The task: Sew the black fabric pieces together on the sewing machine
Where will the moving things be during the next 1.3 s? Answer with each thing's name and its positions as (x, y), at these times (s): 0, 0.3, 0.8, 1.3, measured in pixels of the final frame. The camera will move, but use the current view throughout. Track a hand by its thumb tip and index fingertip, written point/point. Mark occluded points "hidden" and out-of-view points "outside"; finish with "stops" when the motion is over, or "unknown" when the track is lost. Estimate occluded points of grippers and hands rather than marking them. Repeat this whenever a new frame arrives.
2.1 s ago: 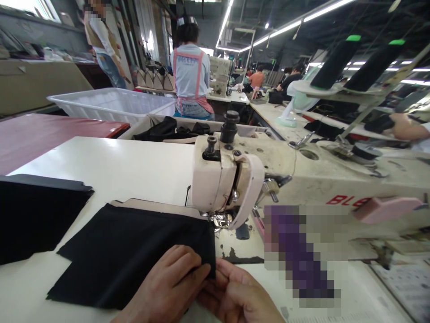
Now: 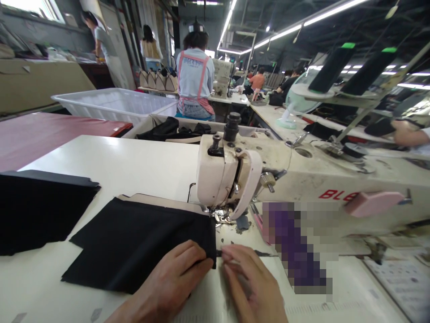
black fabric piece with beige edge: (142, 244) (140, 244) (142, 224) (144, 209)
left hand: (204, 275)/(214, 273) (206, 253)/(207, 253) (199, 214)/(207, 211) (197, 193)/(200, 197)
right hand: (222, 272)/(212, 252) (211, 266)/(202, 266) (212, 243)/(201, 241) (217, 242)/(204, 229)

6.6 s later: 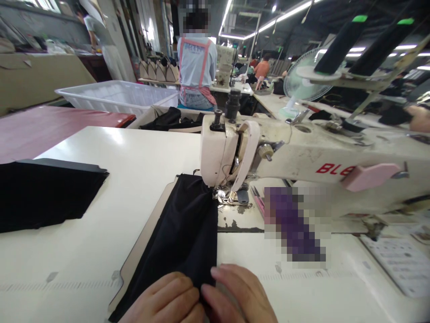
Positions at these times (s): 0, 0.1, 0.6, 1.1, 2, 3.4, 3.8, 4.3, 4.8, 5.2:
black fabric piece with beige edge: hidden (179, 240) (184, 209) (184, 190) (174, 177) (155, 211) (154, 206) (152, 213) stops

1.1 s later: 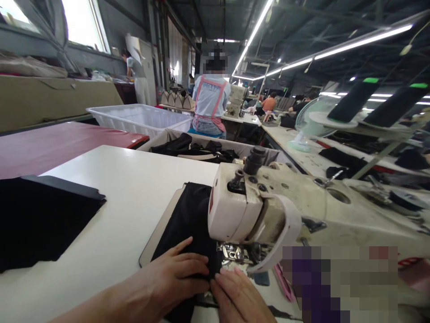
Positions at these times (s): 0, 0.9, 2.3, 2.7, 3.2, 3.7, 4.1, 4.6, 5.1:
black fabric piece with beige edge: (185, 233) (177, 216) (147, 266) (147, 256) (143, 264) (146, 264) (146, 263) (146, 257) (139, 262)
left hand: (190, 291)/(212, 294) (198, 250)/(204, 237) (213, 273)/(225, 265) (213, 264)/(213, 268) (209, 257)/(209, 261) (209, 251)/(215, 255) (210, 249)/(214, 255) (207, 241)/(209, 241) (202, 283)/(214, 269)
right hand: (228, 295)/(211, 283) outside/(223, 283) (215, 293)/(216, 293) (220, 303)/(216, 275) (229, 314)/(214, 279) (225, 301)/(214, 268) (227, 296)/(215, 265) (230, 300)/(214, 269) outside/(226, 290)

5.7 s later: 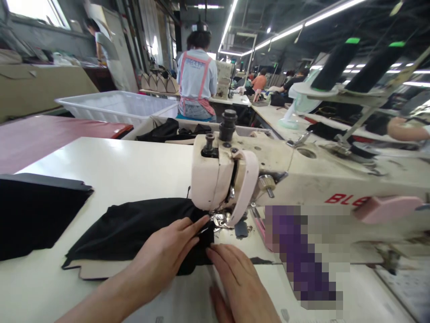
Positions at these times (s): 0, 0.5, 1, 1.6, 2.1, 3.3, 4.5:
black fabric piece with beige edge: (138, 236) (134, 242) (138, 228) (141, 224) (138, 227) (138, 222) (138, 222)
left hand: (193, 242)/(209, 224) (202, 256)/(211, 242) unknown
right hand: (224, 284)/(206, 256) (227, 276)/(207, 258) (224, 264)/(207, 240) (223, 267)/(204, 236) (229, 265)/(210, 236) (229, 257)/(211, 230) (230, 253)/(212, 228)

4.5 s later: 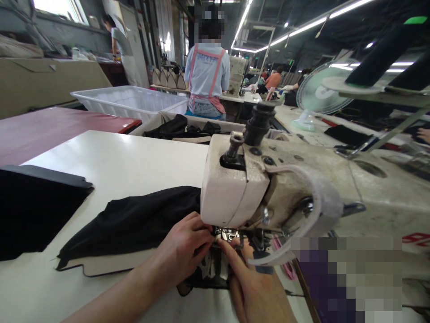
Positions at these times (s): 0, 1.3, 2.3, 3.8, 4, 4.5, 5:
black fabric piece with beige edge: (138, 230) (139, 228) hidden (139, 229) (139, 229) (135, 229) (142, 220)
right hand: (240, 274)/(221, 242) (249, 267)/(231, 260) (250, 266)/(236, 268) (241, 262)/(219, 238) (243, 261)/(219, 238) (246, 267)/(220, 240) (243, 267)/(223, 249)

